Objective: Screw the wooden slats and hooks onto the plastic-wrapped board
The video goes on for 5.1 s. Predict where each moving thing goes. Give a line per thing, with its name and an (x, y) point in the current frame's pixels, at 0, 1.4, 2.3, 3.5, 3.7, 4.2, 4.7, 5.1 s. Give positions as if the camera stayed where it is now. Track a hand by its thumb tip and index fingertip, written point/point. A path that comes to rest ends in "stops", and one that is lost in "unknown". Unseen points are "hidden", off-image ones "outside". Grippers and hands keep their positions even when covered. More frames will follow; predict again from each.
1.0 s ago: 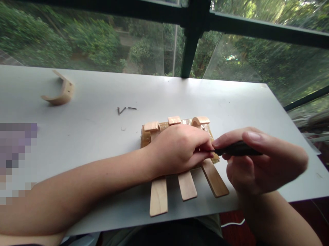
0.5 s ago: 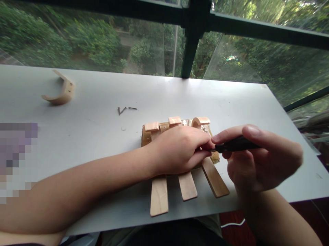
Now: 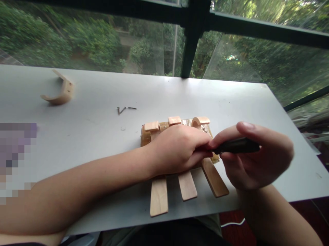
black-handled screwdriver: (234, 146) (235, 148) (235, 147) (238, 150) (238, 151) (237, 147) (236, 149) (239, 151)
right hand: (225, 157)/(244, 124) (229, 159)/(250, 131) (231, 158)/(251, 130) (229, 157)/(250, 128) (227, 158)/(249, 128) (232, 158)/(252, 126) (228, 160)/(248, 129) (228, 159)/(253, 127)

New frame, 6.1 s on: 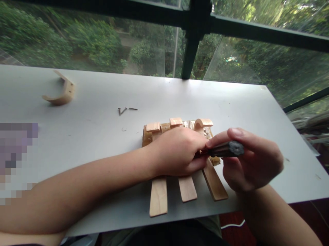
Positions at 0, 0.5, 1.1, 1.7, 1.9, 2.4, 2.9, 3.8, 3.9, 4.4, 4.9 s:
black-handled screwdriver: (224, 150) (244, 158) (240, 154) (234, 153) (235, 156) (239, 161) (240, 160) (238, 160) (237, 158) (237, 157) (230, 156)
right hand: (223, 158)/(238, 130) (216, 156)/(219, 136) (236, 165)/(242, 134) (227, 162)/(236, 135) (219, 159)/(224, 141) (223, 168)/(225, 148) (242, 174)/(232, 146) (239, 170)/(228, 146) (234, 166)/(229, 145) (227, 169)/(235, 147) (233, 166)/(247, 141)

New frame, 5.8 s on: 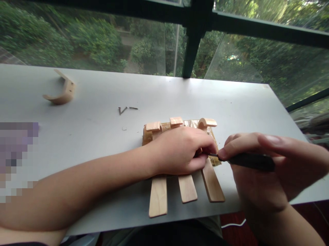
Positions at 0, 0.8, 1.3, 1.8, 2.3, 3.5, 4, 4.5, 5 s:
black-handled screwdriver: (244, 160) (236, 157) (240, 155) (238, 156) (234, 153) (238, 158) (240, 158) stops
left hand: (203, 156)/(210, 158) (205, 148)/(207, 155) (205, 146)/(212, 151) (203, 147)/(211, 153) (204, 145)/(208, 152) (204, 159)/(209, 157) (210, 160)/(209, 156) (209, 158)/(205, 157) (209, 158)/(206, 157)
right hand: (254, 172)/(272, 137) (234, 166)/(237, 143) (228, 161)/(250, 143) (220, 162)/(239, 137) (231, 161)/(245, 134) (215, 169)/(236, 149) (218, 163)/(236, 139) (247, 173)/(238, 140) (231, 167)/(234, 140)

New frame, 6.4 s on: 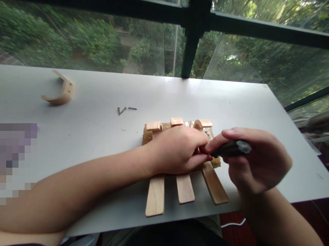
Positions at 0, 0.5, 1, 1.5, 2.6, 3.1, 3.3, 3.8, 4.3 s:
black-handled screwdriver: (230, 149) (233, 158) (235, 158) (233, 158) (232, 158) (236, 160) stops
right hand: (226, 161)/(229, 134) (218, 168)/(222, 149) (227, 169)/(218, 147) (218, 165)/(220, 152) (227, 168)/(217, 148) (229, 169)/(221, 154) (225, 169)/(222, 158) stops

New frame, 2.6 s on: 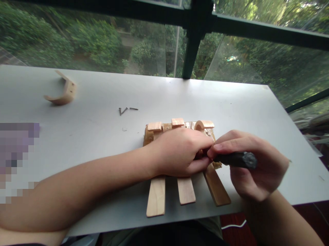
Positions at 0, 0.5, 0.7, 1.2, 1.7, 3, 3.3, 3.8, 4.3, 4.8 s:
black-handled screwdriver: (234, 159) (237, 161) (240, 161) (239, 160) (239, 160) (237, 161) (237, 161) (237, 161) (234, 160) (240, 170)
right hand: (228, 169)/(219, 149) (230, 170)/(223, 155) (226, 170)/(223, 158) (225, 168)/(223, 158) (224, 169)/(223, 158) (219, 168)/(218, 155) (219, 169)/(218, 155) (219, 168)/(218, 154) (233, 172)/(242, 145) (217, 177)/(218, 164)

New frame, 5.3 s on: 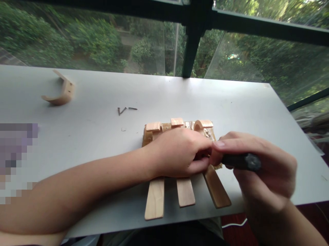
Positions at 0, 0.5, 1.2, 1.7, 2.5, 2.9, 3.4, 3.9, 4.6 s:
black-handled screwdriver: (238, 161) (236, 163) (239, 168) (241, 165) (243, 168) (242, 164) (238, 157) (240, 158) (242, 154)
left hand: (209, 160)/(205, 161) (208, 161)/(205, 160) (207, 160)/(206, 159) (210, 161)/(206, 161) (208, 161)/(210, 162) (204, 155)/(210, 161) (204, 149)/(210, 155) (204, 149)/(211, 154) (204, 152)/(209, 154)
right hand: (232, 174)/(217, 152) (215, 169)/(225, 153) (244, 183)/(233, 157) (232, 178)/(244, 154) (225, 185)/(242, 159) (250, 178)/(224, 165) (229, 172)/(236, 153) (224, 170)/(242, 154) (254, 168)/(227, 154)

